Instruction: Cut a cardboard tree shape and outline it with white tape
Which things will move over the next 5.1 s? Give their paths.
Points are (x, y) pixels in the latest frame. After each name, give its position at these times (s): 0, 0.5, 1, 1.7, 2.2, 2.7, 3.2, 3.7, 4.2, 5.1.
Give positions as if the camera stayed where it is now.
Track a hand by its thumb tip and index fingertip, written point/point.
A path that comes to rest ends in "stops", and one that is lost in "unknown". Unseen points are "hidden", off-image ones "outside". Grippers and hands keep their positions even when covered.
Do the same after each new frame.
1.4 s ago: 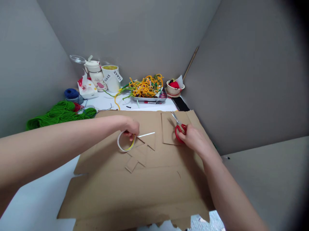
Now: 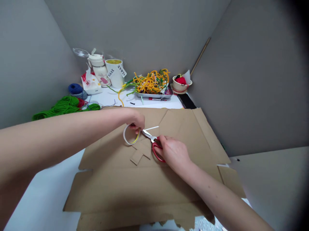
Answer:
white tape roll: (132, 134) (133, 132) (129, 128) (130, 168) (129, 166) (143, 170) (145, 191) (130, 164) (136, 162) (133, 152)
red-handled scissors: (155, 142) (155, 142) (159, 141) (186, 121) (201, 136) stops
cardboard tree cutout: (145, 145) (145, 145) (145, 145) (145, 145) (143, 145) (149, 141) (145, 145) (137, 135) (149, 134) (149, 134)
cardboard offcut piece: (171, 126) (171, 126) (171, 126) (171, 126) (171, 126) (182, 129) (187, 131) stops
left hand: (142, 133)/(138, 134) (143, 131)/(139, 133) (141, 127)/(137, 126) (141, 150)/(140, 154) (139, 149)/(138, 153) (152, 153)/(149, 156) (156, 168)/(152, 171) (141, 148)/(138, 153) (149, 150)/(147, 153) (147, 145)/(148, 148)
right hand: (157, 146)/(162, 144) (157, 146)/(161, 145) (161, 144)/(167, 145) (179, 130)/(177, 128) (144, 141)/(143, 134) (180, 139)/(179, 128) (147, 152)/(146, 134) (152, 140)/(148, 141) (152, 151)/(151, 154) (157, 136)/(156, 138)

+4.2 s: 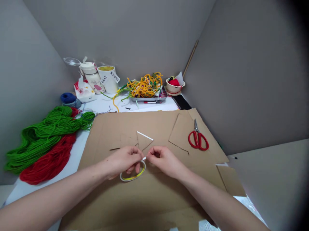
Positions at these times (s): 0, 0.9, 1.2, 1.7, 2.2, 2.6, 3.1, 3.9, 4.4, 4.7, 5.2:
white tape roll: (133, 171) (130, 159) (130, 160) (129, 160) (129, 160) (129, 160) (129, 160) (131, 160) (127, 157) (125, 161) (124, 163)
left hand: (146, 156)/(145, 160) (144, 151)/(145, 154) (143, 151)/(146, 154) (142, 152)/(145, 155) (142, 152)/(145, 155) (142, 153)/(145, 155) (142, 152)/(145, 155) (143, 152)/(144, 155) (143, 149)/(142, 156) (141, 152)/(140, 156) (141, 156)/(138, 159)
right hand: (149, 157)/(149, 160) (154, 140)/(154, 143) (154, 139)/(154, 143) (153, 140)/(153, 143) (153, 140)/(153, 142) (153, 140)/(153, 143) (156, 135)/(154, 138) (152, 153)/(147, 146) (152, 154)/(148, 148) stops

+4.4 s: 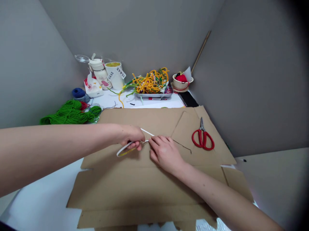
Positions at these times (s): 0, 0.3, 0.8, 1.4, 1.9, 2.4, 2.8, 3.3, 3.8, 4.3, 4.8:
white tape roll: (127, 150) (126, 153) (125, 155) (124, 157) (125, 156) (125, 157) (126, 157) (126, 156) (127, 156) stops
red-handled scissors: (202, 135) (202, 135) (202, 135) (202, 135) (202, 135) (202, 135) (202, 135) (202, 133) (186, 147) (163, 162) (161, 160)
left hand: (143, 143)/(142, 149) (142, 146)/(140, 149) (142, 150)/(138, 152) (140, 149)/(137, 153) (141, 149)/(139, 152) (141, 149)/(140, 152) (140, 149)/(140, 152) (141, 150)/(138, 153) (142, 149)/(138, 153) stops
right hand: (152, 148)/(149, 143) (152, 149)/(149, 143) (152, 150)/(148, 143) (152, 153)/(147, 145) (151, 157)/(144, 145) (151, 157)/(144, 146) (152, 154)/(144, 146) (196, 136)/(202, 137) (187, 154)/(190, 148) (165, 168)/(167, 163) (164, 164)/(165, 163)

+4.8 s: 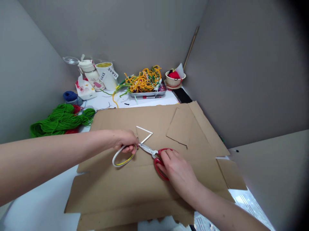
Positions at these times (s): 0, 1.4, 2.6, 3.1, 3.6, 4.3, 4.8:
white tape roll: (124, 155) (94, 181) (104, 169) (105, 168) (109, 163) (117, 158) (118, 148)
red-handled scissors: (157, 157) (194, 131) stops
cardboard tree cutout: (141, 135) (132, 138) (143, 148) stops
left hand: (140, 147)/(138, 151) (106, 155)/(109, 162) (115, 147)/(116, 154) (116, 146)/(117, 152) (122, 144)/(123, 151) (137, 145)/(136, 148) (135, 142)/(133, 146)
right hand: (160, 161)/(161, 160) (143, 146)/(144, 132) (158, 139)/(147, 135) (159, 142)/(148, 136) (138, 132)/(136, 134) (141, 140)/(142, 145) (145, 133)/(145, 136)

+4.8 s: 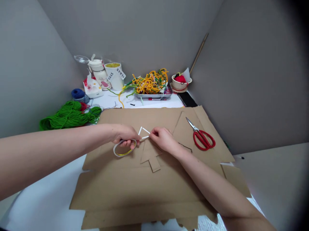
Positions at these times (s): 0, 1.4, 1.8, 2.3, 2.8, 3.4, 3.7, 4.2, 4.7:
right hand: (151, 134)/(151, 137) (152, 135)/(152, 138) (152, 136)/(152, 138) (152, 136)/(152, 138) (153, 135)/(154, 136) (151, 143)/(148, 139) (147, 147)/(145, 142) (145, 149)/(143, 144) (146, 150)/(142, 144)

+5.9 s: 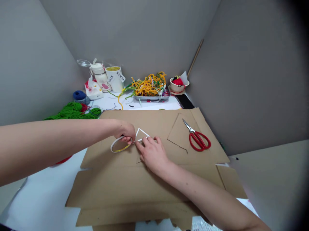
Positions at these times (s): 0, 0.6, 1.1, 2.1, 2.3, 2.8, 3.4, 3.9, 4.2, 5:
white tape roll: (121, 144) (122, 143) (123, 143) (121, 141) (121, 142) (120, 141) (104, 141) (106, 155) (106, 155) (104, 158)
red-handled scissors: (196, 137) (195, 136) (162, 157) (149, 153) (149, 152) (148, 153) (197, 139) (194, 141) stops
left hand: (136, 144)/(132, 144) (136, 144)/(131, 144) (138, 146)/(133, 143) (136, 142)/(133, 142) (135, 142)/(133, 141) (135, 141)/(130, 138) (114, 128)/(113, 133) (107, 142)/(109, 144) (107, 143)/(110, 145) (105, 145)/(108, 146)
right hand: (143, 151)/(138, 144) (196, 139)/(199, 140) (164, 164)/(166, 155) (152, 156)/(156, 154) (151, 157)/(155, 154) (151, 158)/(154, 156) (197, 143)/(202, 142) (140, 148)/(136, 140) (137, 151)/(134, 140) (144, 153)/(145, 138)

